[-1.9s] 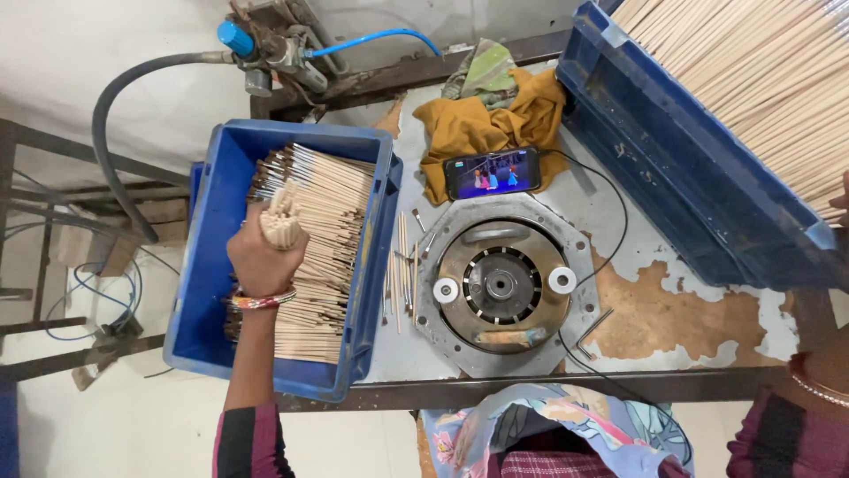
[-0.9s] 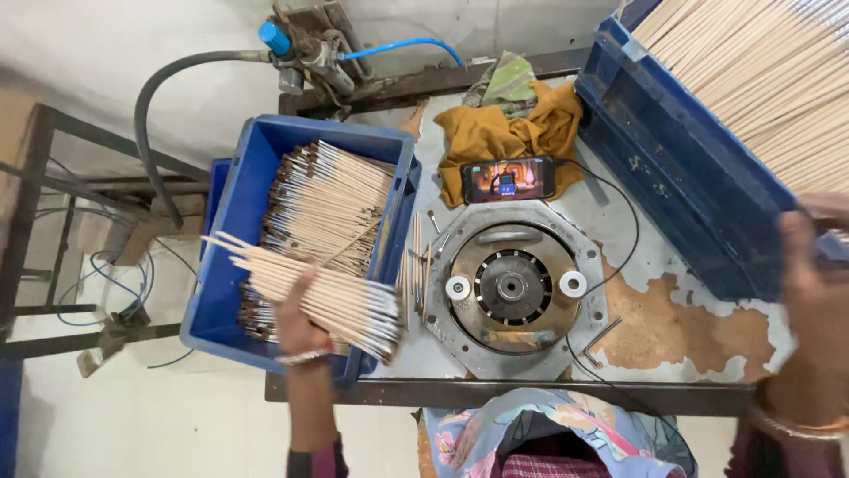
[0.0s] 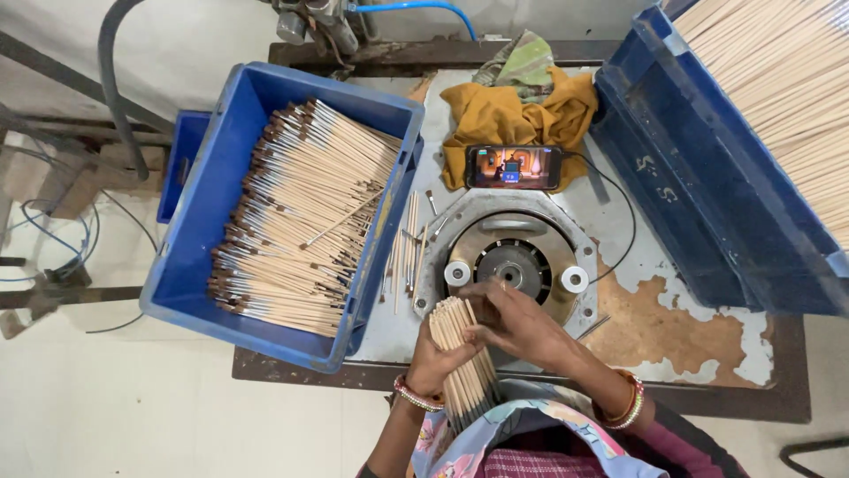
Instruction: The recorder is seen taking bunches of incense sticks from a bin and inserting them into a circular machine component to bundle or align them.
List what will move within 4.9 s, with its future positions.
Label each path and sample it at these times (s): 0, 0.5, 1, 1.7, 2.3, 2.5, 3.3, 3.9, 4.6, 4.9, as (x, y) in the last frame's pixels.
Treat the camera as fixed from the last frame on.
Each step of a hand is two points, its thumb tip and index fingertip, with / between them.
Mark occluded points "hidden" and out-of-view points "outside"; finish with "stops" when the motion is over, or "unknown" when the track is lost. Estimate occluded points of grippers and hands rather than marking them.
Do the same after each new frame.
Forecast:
large bundle of wooden-handled brushes: (463, 360) (450, 356) (457, 356) (449, 366) (453, 368) (446, 369) (446, 369) (454, 363) (456, 343) (447, 366)
small bunch of wooden-handled brushes: hidden (577, 280) (548, 256) (523, 277) (529, 272) (526, 285) (526, 284) (529, 277) (562, 280) (523, 286)
left hand: (478, 345)/(473, 310) (444, 322)/(443, 314) (471, 333)/(459, 310) (455, 344)/(447, 327) (452, 325)/(451, 316) (451, 341)/(447, 328) (451, 339)/(447, 323) (455, 323)/(455, 317) (470, 332)/(464, 308) (453, 338)/(451, 330)
right hand: (467, 331)/(465, 295) (583, 278)/(573, 272) (524, 276)/(520, 274) (526, 285)/(522, 268) (545, 288)/(535, 253) (527, 285)/(519, 268) (527, 284)/(519, 265) (547, 281)/(538, 264) (538, 305)/(536, 283) (529, 286)/(520, 269)

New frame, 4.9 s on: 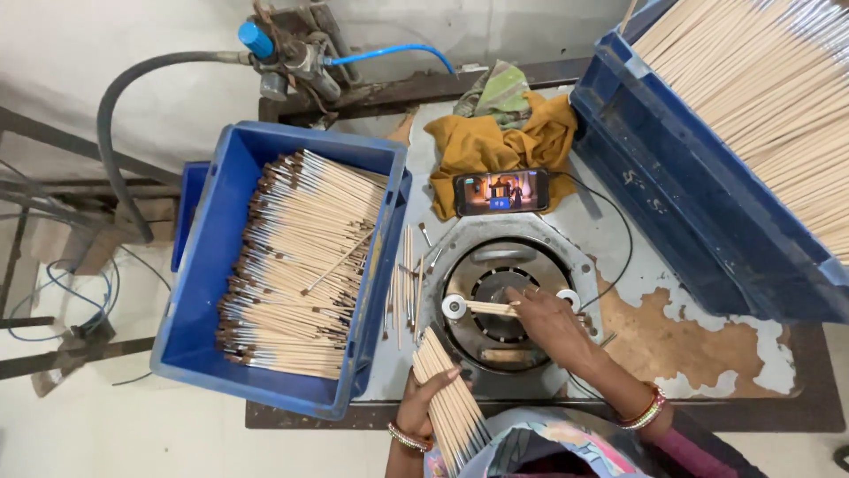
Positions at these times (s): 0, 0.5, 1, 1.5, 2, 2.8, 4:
large bundle of wooden-handled brushes: (448, 398) (452, 382) (447, 402) (459, 405) (458, 390) (463, 389) (449, 385)
small bunch of wooden-handled brushes: (517, 311) (537, 318) (519, 321) (522, 319) (499, 362) (499, 363) (515, 302)
left hand: (452, 369)/(451, 360) (472, 370)/(463, 343) (460, 380)/(453, 364) (448, 361)/(449, 349) (477, 375)/(468, 344) (478, 377)/(469, 342) (453, 363)/(450, 348)
right hand: (524, 311)/(513, 295) (527, 342)/(518, 321) (516, 323)/(505, 305) (533, 316)/(521, 299) (497, 363)/(487, 341) (497, 362)/(490, 343) (520, 309)/(509, 285)

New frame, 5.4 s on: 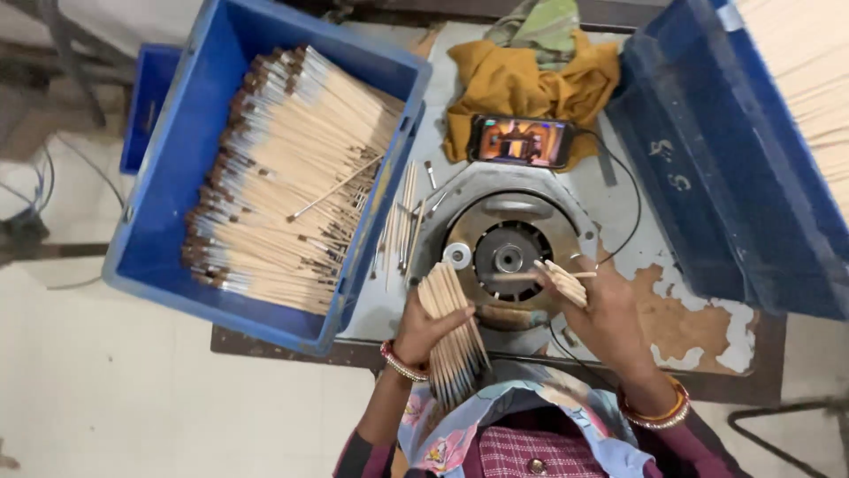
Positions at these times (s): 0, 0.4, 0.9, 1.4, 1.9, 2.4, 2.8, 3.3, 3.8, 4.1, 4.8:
large bundle of wooden-handled brushes: (452, 333) (442, 341) (451, 341) (456, 338) (441, 347) (455, 344) (438, 353) (456, 332) (446, 327) (441, 338) (457, 335)
small bunch of wooden-handled brushes: (570, 287) (520, 269) (534, 273) (507, 299) (523, 273) (541, 305) (524, 279) (553, 293) (552, 312) (533, 286) (564, 298)
left hand: (476, 327)/(469, 295) (453, 327)/(449, 312) (462, 311)/(456, 298) (474, 331)/(469, 304) (446, 320)/(445, 312) (480, 331)/(479, 299) (447, 330)/(445, 316) (478, 331)/(473, 300) (461, 311)/(454, 287) (453, 314)/(443, 298) (483, 330)/(479, 308)
right hand: (545, 300)/(547, 279) (524, 275)/(515, 258) (544, 278)/(538, 248) (506, 315)/(508, 289) (526, 278)/(519, 248) (537, 313)/(529, 293) (525, 279)/(518, 252) (532, 317)/(532, 300) (538, 319)/(548, 300) (533, 281)/(528, 262) (542, 318)/(530, 296)

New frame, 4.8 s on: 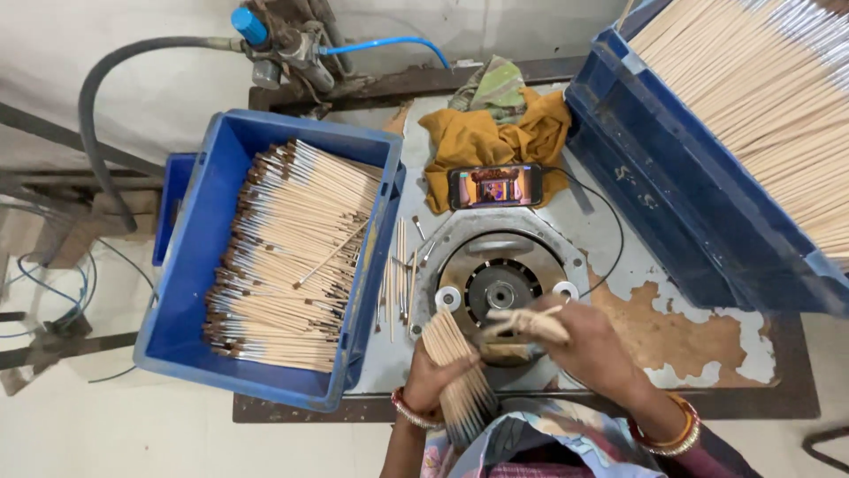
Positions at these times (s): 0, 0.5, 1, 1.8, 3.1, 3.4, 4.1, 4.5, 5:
large bundle of wooden-handled brushes: (458, 376) (453, 387) (454, 389) (455, 389) (441, 387) (446, 387) (457, 386) (464, 385) (440, 391)
small bunch of wooden-handled brushes: (545, 325) (518, 311) (528, 309) (528, 310) (519, 313) (547, 378) hidden hidden hidden
small bunch of wooden-handled brushes: hidden hidden hidden hidden hidden hidden hidden (488, 356) (527, 300)
left hand: (481, 368)/(475, 347) (462, 370)/(454, 352) (449, 351)/(447, 341) (458, 352)/(451, 337) (448, 356)/(439, 345) unknown
right hand: (529, 348)/(513, 328) (513, 318)/(500, 290) (526, 308)/(514, 286) (527, 306)/(517, 284) (522, 323)/(516, 304) (537, 405)/(528, 386) (786, 204)/(763, 176) (524, 340)/(514, 313) (541, 309)/(533, 298)

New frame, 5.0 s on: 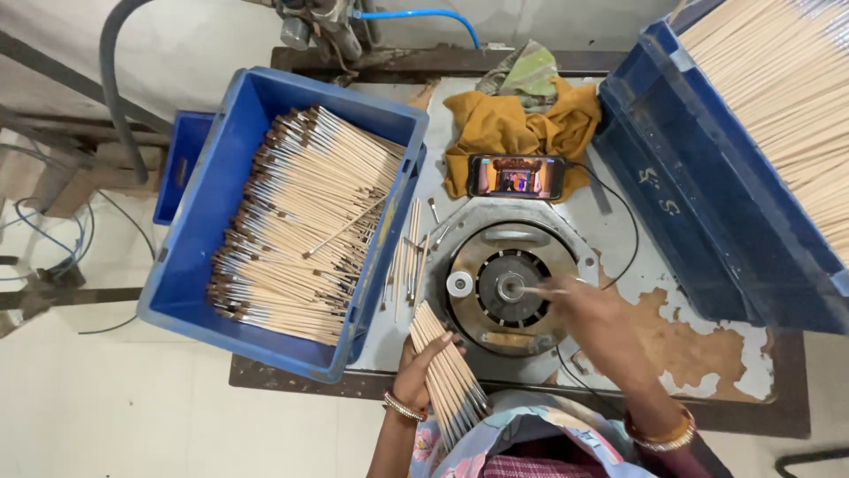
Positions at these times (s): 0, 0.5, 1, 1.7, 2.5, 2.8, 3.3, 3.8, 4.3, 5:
large bundle of wooden-handled brushes: (446, 373) (448, 372) (442, 369) (445, 351) (446, 359) (439, 379) (449, 369) (445, 372) (447, 383) (450, 361)
small bunch of wooden-handled brushes: (547, 291) (516, 297) (529, 283) (570, 298) (555, 305) (522, 293) (545, 313) (526, 301) (525, 300) (554, 292)
left hand: (442, 336)/(444, 331) (465, 349)/(456, 328) (454, 351)/(445, 340) (469, 341)/(459, 319) (469, 349)/(459, 325) (441, 352)/(438, 340) (474, 361)/(467, 331) (457, 357)/(452, 345) (452, 346)/(451, 342) (467, 354)/(462, 339)
right hand: (561, 301)/(554, 290) (511, 306)/(509, 304) (522, 287)/(530, 276) (551, 313)/(533, 293) (539, 319)/(531, 299) (531, 298)/(520, 275) (531, 327)/(529, 312) (519, 307)/(511, 292) (536, 304)/(525, 284) (546, 309)/(541, 294)

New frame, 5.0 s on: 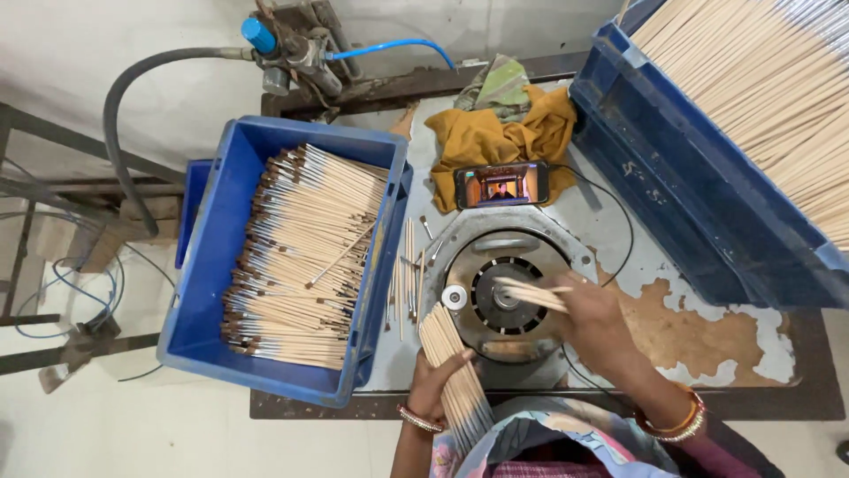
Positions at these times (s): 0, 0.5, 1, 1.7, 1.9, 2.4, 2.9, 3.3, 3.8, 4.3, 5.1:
small bunch of wooden-handled brushes: (547, 297) (509, 316) (519, 299) (529, 300) (517, 299) (526, 332) (516, 301) (558, 303) (515, 316) (521, 306) (524, 306)
left hand: (471, 367)/(466, 352) (468, 376)/(460, 357) (461, 369)/(455, 355) (465, 358)/(462, 352) (445, 357)/(447, 350) (483, 380)/(480, 353) (457, 369)/(455, 358) (474, 364)/(466, 343) (464, 370)/(461, 357) (451, 361)/(455, 356) (452, 359)/(454, 352)
right hand: (541, 315)/(533, 301) (512, 330)/(496, 300) (528, 305)/(518, 279) (540, 308)/(528, 291) (526, 304)/(513, 282) (528, 340)/(512, 326) (523, 311)/(509, 288) (536, 321)/(526, 297) (510, 322)/(503, 301) (527, 306)/(518, 290) (528, 307)/(516, 288)

